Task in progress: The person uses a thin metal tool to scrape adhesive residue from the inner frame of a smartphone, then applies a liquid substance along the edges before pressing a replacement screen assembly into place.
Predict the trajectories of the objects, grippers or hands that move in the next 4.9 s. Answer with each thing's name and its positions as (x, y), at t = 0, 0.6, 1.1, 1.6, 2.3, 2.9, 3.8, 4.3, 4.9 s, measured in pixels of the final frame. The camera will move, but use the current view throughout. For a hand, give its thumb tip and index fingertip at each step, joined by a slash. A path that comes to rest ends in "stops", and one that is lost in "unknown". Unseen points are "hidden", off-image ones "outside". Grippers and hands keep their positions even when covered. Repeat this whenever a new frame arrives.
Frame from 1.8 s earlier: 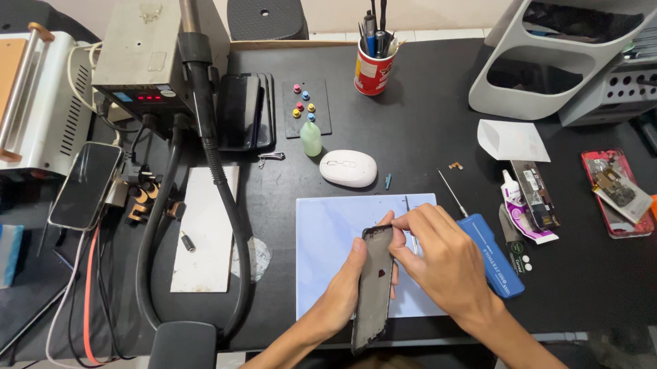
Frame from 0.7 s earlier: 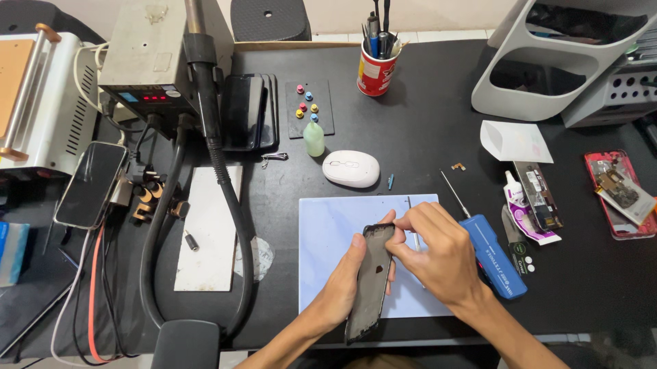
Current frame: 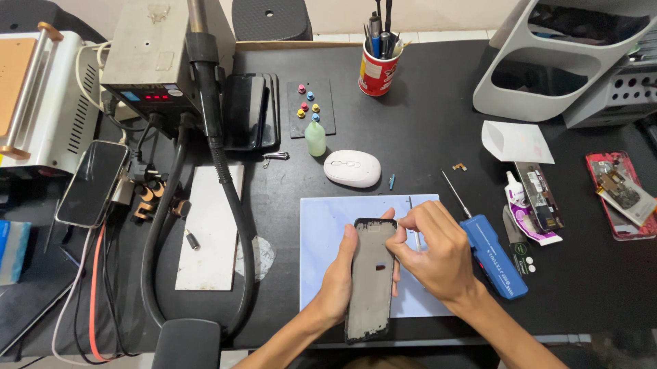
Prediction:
black smartphone frame with gray inner plate: (372, 279) (362, 271) (360, 270) (346, 255) (341, 274) (343, 279) (357, 259) (344, 226) (346, 225)
left hand: (346, 224)/(394, 213) (338, 210)/(397, 212) (339, 212)/(395, 233) (322, 201)/(372, 198) (329, 207)/(399, 225) (335, 208)/(401, 239) (360, 230)/(394, 250) (369, 273)/(365, 194) (350, 269)/(378, 208)
right hand: (396, 233)/(408, 229) (404, 224)/(406, 223) (404, 224)/(408, 221) (405, 221)/(410, 224) (409, 217)/(415, 214) (397, 228)/(399, 225) (403, 227)/(390, 218) (411, 219)/(398, 214) (412, 245)/(406, 243)

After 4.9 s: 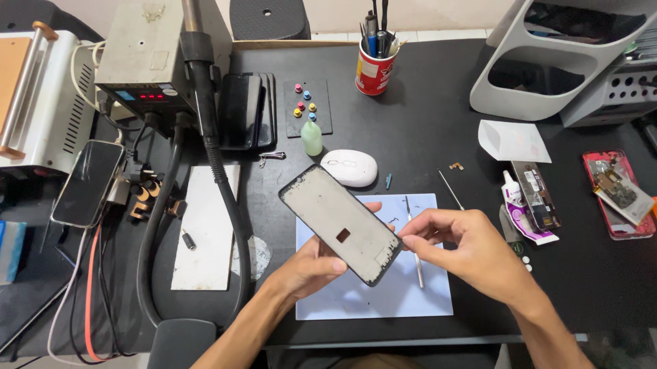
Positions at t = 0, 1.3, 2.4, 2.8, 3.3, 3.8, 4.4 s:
black smartphone frame with gray inner plate: (341, 224) (357, 226) (355, 226) (350, 221) (353, 223) (351, 221) (343, 215)
left hand: (344, 269)/(374, 206) (366, 278)/(378, 214) (367, 278)/(376, 214) (363, 273)/(375, 209) (364, 273)/(374, 212) (365, 270)/(374, 208) (356, 257)/(369, 206)
right hand: (407, 244)/(401, 242) (391, 246)/(399, 240) (392, 249)/(404, 239) (404, 237)/(410, 232) (398, 232)/(402, 234) (396, 237)/(400, 234) (394, 237)/(404, 233)

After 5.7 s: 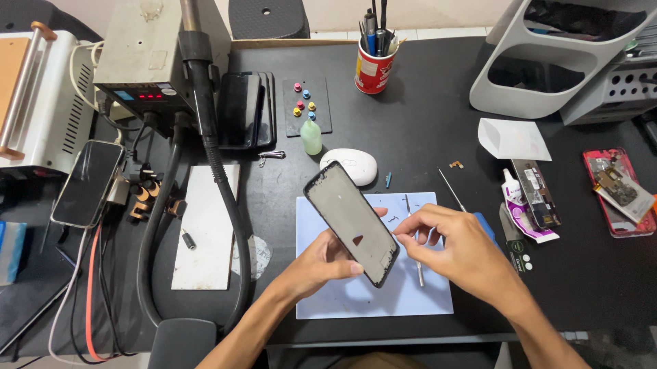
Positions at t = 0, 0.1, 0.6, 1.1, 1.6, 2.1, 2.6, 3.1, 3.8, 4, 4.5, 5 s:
black smartphone frame with gray inner plate: (352, 222) (354, 224) (368, 233) (360, 229) (348, 226) (346, 225) (346, 224) (343, 228) (350, 231) (354, 232) (357, 233) (353, 230)
left hand: (360, 273)/(379, 215) (363, 274)/(379, 217) (379, 286)/(388, 223) (375, 283)/(382, 219) (366, 271)/(374, 212) (356, 264)/(371, 211) (361, 268)/(369, 208) (341, 274)/(377, 214) (358, 277)/(376, 216) (363, 282)/(379, 218) (372, 284)/(380, 220) (369, 281)/(378, 215)
right hand: (398, 243)/(399, 234) (399, 246)/(396, 235) (392, 246)/(403, 239) (395, 247)/(407, 237) (400, 233)/(407, 233) (409, 232)/(413, 233) (410, 223)/(416, 227) (420, 217)/(434, 237) (403, 250)/(403, 241) (404, 249)/(401, 238) (396, 250)/(404, 239) (396, 248)/(405, 237)

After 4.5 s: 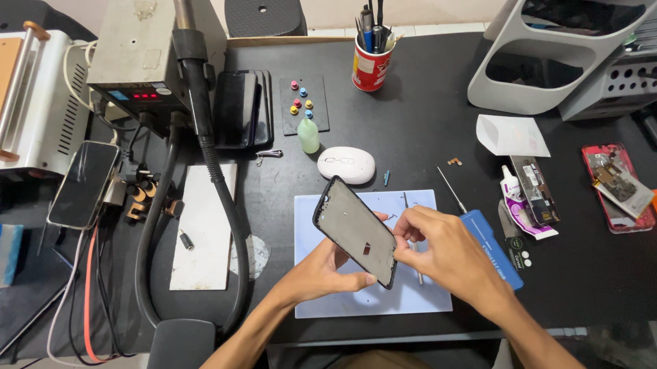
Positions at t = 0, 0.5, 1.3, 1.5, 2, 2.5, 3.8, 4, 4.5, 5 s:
black smartphone frame with gray inner plate: (356, 232) (352, 229) (341, 224) (340, 224) (339, 225) (345, 228) (336, 219) (336, 221) (346, 228) (351, 228)
left hand: (372, 282)/(379, 219) (368, 280)/(378, 214) (356, 268)/(370, 206) (353, 268)/(369, 207) (338, 266)/(373, 209) (356, 276)/(372, 212) (347, 263)/(365, 202) (346, 265)/(366, 204) (361, 277)/(374, 211) (366, 279)/(376, 211)
right hand: (395, 249)/(403, 237) (396, 246)/(404, 235) (417, 234)/(421, 231) (427, 230)/(433, 228) (424, 219)/(441, 229) (405, 250)/(406, 239) (411, 234)/(419, 230) (416, 220)/(425, 228) (401, 242)/(402, 232) (396, 240)/(405, 228)

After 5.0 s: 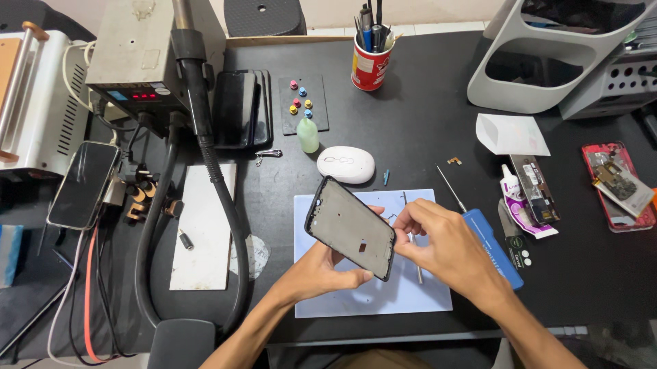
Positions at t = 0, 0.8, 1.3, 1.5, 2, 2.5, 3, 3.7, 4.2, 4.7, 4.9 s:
black smartphone frame with gray inner plate: (350, 228) (342, 224) (338, 222) (336, 220) (336, 225) (341, 225) (356, 232) (359, 231) (359, 234) (357, 232) (354, 230)
left hand: (366, 279)/(376, 210) (365, 273)/(366, 206) (364, 266)/(364, 202) (358, 267)/(365, 201) (343, 272)/(368, 205) (339, 270)/(374, 210) (368, 285)/(381, 217) (371, 283)/(383, 220) (368, 288)/(382, 222) (366, 285)/(381, 223) (366, 280)/(381, 218)
right hand: (396, 239)/(404, 227) (399, 231)/(408, 223) (403, 228)/(413, 221) (408, 232)/(414, 226) (430, 213)/(437, 232) (405, 224)/(403, 216) (397, 242)/(396, 230) (391, 238)/(398, 231) (392, 245)/(400, 236) (392, 250)/(403, 238) (396, 242)/(406, 231)

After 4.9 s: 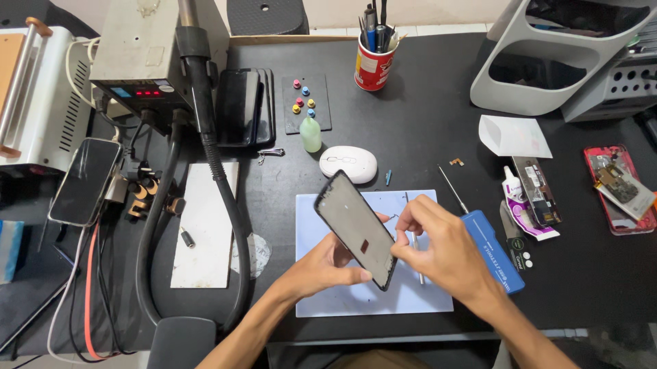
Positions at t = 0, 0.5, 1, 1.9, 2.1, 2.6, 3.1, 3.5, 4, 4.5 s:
black smartphone frame with gray inner plate: (356, 229) (356, 228) (358, 229) (364, 233) (364, 234) (368, 236) (370, 237) (361, 229) (349, 227) (349, 224)
left hand: (367, 279)/(383, 217) (369, 278)/(380, 216) (371, 280)/(382, 220) (371, 286)/(387, 226) (370, 288)/(388, 225) (371, 291)/(389, 226) (371, 291)/(391, 224) (372, 280)/(381, 219) (346, 261)/(379, 222) (330, 257)/(382, 216)
right hand: (398, 240)/(408, 230) (392, 239)/(395, 229) (394, 241)/(399, 231) (393, 249)/(405, 238) (392, 251)/(403, 239) (393, 253)/(404, 239) (391, 250)/(402, 237) (395, 238)/(405, 230) (416, 227)/(419, 231) (401, 228)/(408, 234)

